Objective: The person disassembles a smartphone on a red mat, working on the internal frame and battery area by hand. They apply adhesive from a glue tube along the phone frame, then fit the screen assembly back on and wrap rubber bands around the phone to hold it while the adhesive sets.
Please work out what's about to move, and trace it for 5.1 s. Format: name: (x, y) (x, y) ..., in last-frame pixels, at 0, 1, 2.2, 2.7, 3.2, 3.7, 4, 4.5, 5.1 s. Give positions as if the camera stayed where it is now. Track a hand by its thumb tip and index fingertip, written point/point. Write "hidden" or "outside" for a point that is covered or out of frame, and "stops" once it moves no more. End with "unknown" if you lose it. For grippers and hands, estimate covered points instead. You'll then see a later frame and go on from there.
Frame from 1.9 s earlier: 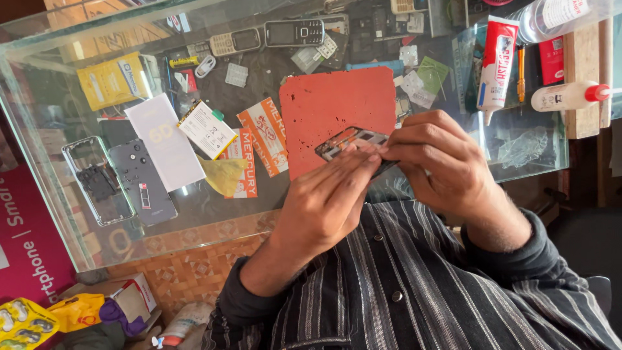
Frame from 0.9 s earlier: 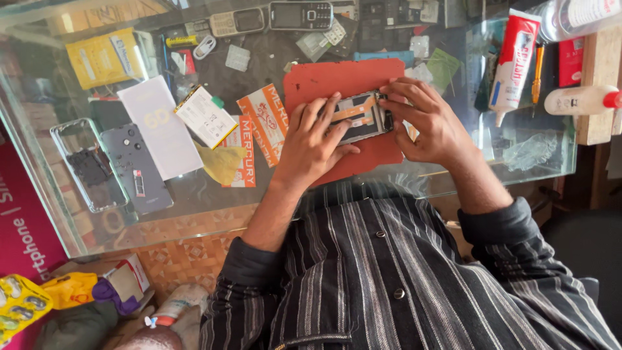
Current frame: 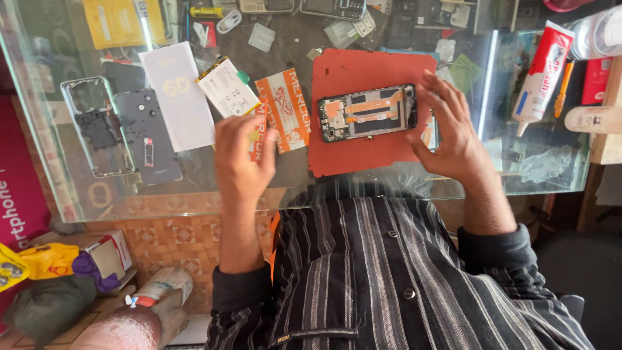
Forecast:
phone frame with orange flex cables: (367, 113) (374, 107) (368, 120) (369, 119) (369, 121) (362, 118) (345, 123) (329, 107) (298, 107)
red mat: (369, 112) (369, 112) (383, 101) (379, 103) (379, 103) (377, 103) (354, 110) stops
left hand: (272, 130)/(258, 121) (346, 139)/(345, 119) (352, 117)/(343, 110) (350, 115)/(343, 109) (350, 114)/(343, 109) (333, 131)/(349, 94) (328, 136)/(330, 81) (326, 129)/(315, 81) (296, 120)/(264, 79)
right hand: (413, 135)/(419, 89) (362, 136)/(357, 125) (356, 106)/(358, 101) (368, 106)/(360, 94) (358, 105)/(364, 91) (368, 118)/(379, 94) (351, 162)/(360, 111) (484, 181)/(488, 176) outside

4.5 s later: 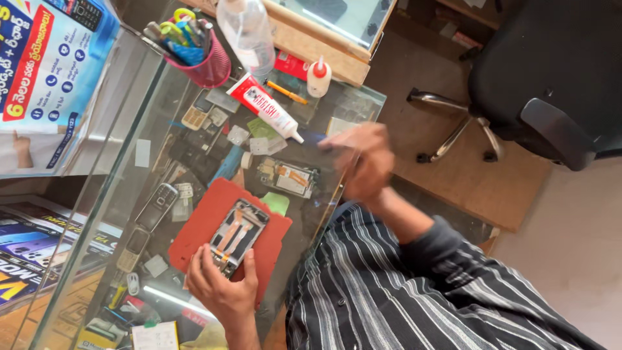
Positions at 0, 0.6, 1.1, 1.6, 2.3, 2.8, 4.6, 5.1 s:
phone frame with orange flex cables: (234, 239) (221, 265) (224, 263) (228, 258) (220, 262) (224, 256) (231, 264) (231, 265)
teal smartphone: hidden (308, 7) (303, 6) (348, 31) (462, 6) (367, 50) (313, 24) (313, 24)
left hand: (250, 250)/(206, 245) (226, 275)/(183, 283) (227, 268)/(185, 276) (231, 265)/(191, 272) (243, 259)/(192, 275) (245, 252)/(195, 265) (251, 258)/(199, 274) (249, 258)/(199, 276)
right hand: (348, 155)/(344, 152) outside (304, 46)/outside (355, 67)/(357, 27) (506, 28)/(434, 31) (377, 83)/(374, 36) outside (267, 15)/outside

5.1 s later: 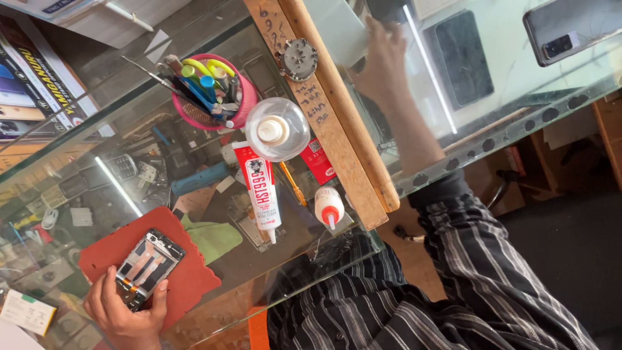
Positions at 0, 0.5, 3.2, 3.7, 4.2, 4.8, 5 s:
phone frame with orange flex cables: (148, 269) (146, 269) (147, 258) (154, 248) (50, 298) (27, 290) (15, 312)
smartphone with white battery: hidden hidden hidden hidden hidden (198, 258) (194, 295)
left hand: (168, 274)/(110, 263) (167, 272)/(109, 262) (172, 255)/(109, 246) (185, 250)/(130, 253) (94, 291)/(50, 305) (100, 267)/(37, 275) (142, 314)/(167, 261)

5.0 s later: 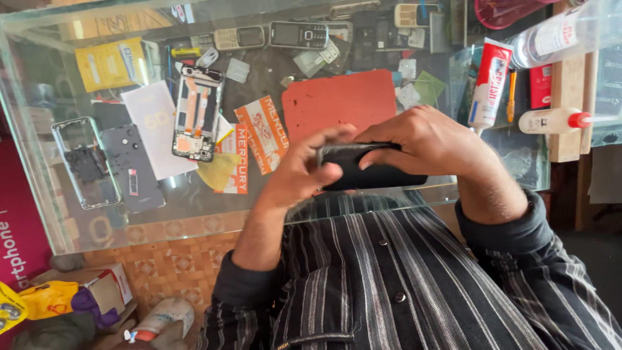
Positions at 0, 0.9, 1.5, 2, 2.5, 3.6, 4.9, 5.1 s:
red mat: (340, 119) (340, 119) (340, 119) (340, 119) (340, 119) (340, 119) (340, 119) (340, 133)
smartphone with white battery: (371, 165) (344, 139) (346, 130) (352, 130) (330, 133) (329, 139) (344, 130) (350, 129)
dark phone back cover: hidden (350, 134) (359, 125) (366, 125) (381, 98) (397, 60) (409, 46) (409, 46)
red and white glue tube: (490, 85) (490, 85) (490, 85) (490, 85) (490, 85) (490, 85) (456, 177) (416, 180)
left hand: (327, 160)/(340, 131) (323, 135)/(364, 127) (357, 141)/(339, 94) (376, 157)/(346, 98) (334, 139)/(340, 119) (316, 146)/(330, 146) (291, 147)/(284, 134) (286, 142)/(276, 122)
right hand: (366, 159)/(361, 135) (383, 175)/(378, 136) (386, 184)/(374, 152) (398, 175)/(390, 146) (406, 147)/(402, 131) (397, 115)/(404, 89) (475, 145)/(451, 139) (418, 143)/(403, 140)

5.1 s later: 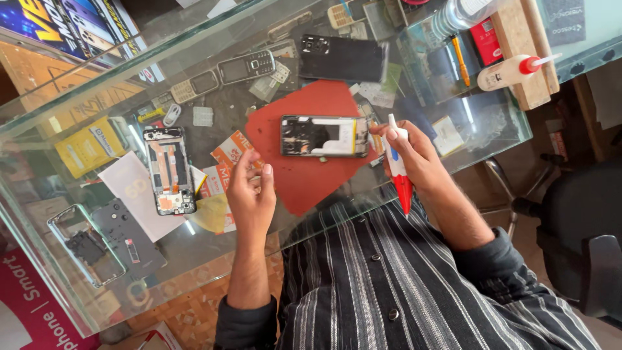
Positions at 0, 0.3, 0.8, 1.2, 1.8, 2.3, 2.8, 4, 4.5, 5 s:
red mat: (309, 146) (323, 136) stops
smartphone with white battery: (324, 136) (335, 125) stops
red and white glue tube: (398, 167) (403, 153) (364, 217) (341, 191) (335, 144) (327, 135) (324, 138) (331, 162) (324, 151) (324, 151)
left hand: (268, 167)/(253, 151) (284, 170)/(270, 152) (306, 203)/(323, 186) (286, 188)/(284, 189) (254, 141)/(262, 161) (252, 141)/(259, 163) (255, 141)/(263, 162) (283, 149)/(278, 164) (284, 148)/(278, 163) (285, 149)/(283, 162)
right hand: (391, 130)/(379, 131) (388, 121)/(381, 113) (372, 185)/(331, 187) (367, 198)/(348, 172) (357, 162)/(347, 132) (350, 152)/(342, 125) (353, 156)/(341, 132) (362, 177)/(347, 155) (356, 169)/(339, 143) (356, 171)/(339, 145)

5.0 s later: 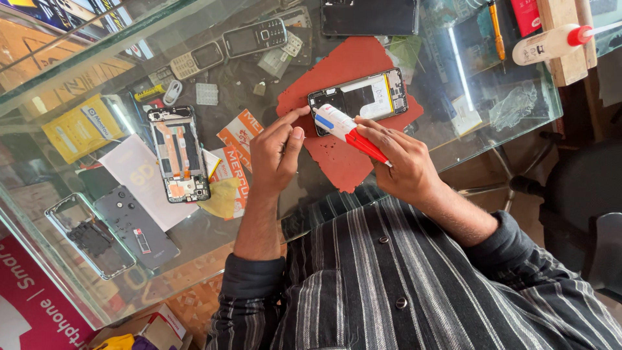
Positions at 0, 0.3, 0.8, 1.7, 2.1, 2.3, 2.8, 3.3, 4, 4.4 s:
red and white glue tube: (350, 132) (353, 141) (357, 157) (369, 162) (380, 160) (384, 159) (397, 158) (411, 156) (432, 150) (432, 124)
left hand: (300, 130)/(295, 144) (300, 129)/(295, 144) (298, 129)/(293, 145) (294, 129)/(287, 147) (292, 129)/(287, 146) (291, 130)/(287, 146) (290, 130)/(283, 148) stops
right hand: (375, 152)/(361, 125) (384, 161)/(364, 134) (386, 174)/(369, 149) (395, 180)/(383, 156) (401, 178)/(393, 156) (405, 178)/(397, 155) (414, 173)/(410, 153) (423, 170)/(426, 150) (440, 164)/(447, 146) (436, 140)/(447, 120)

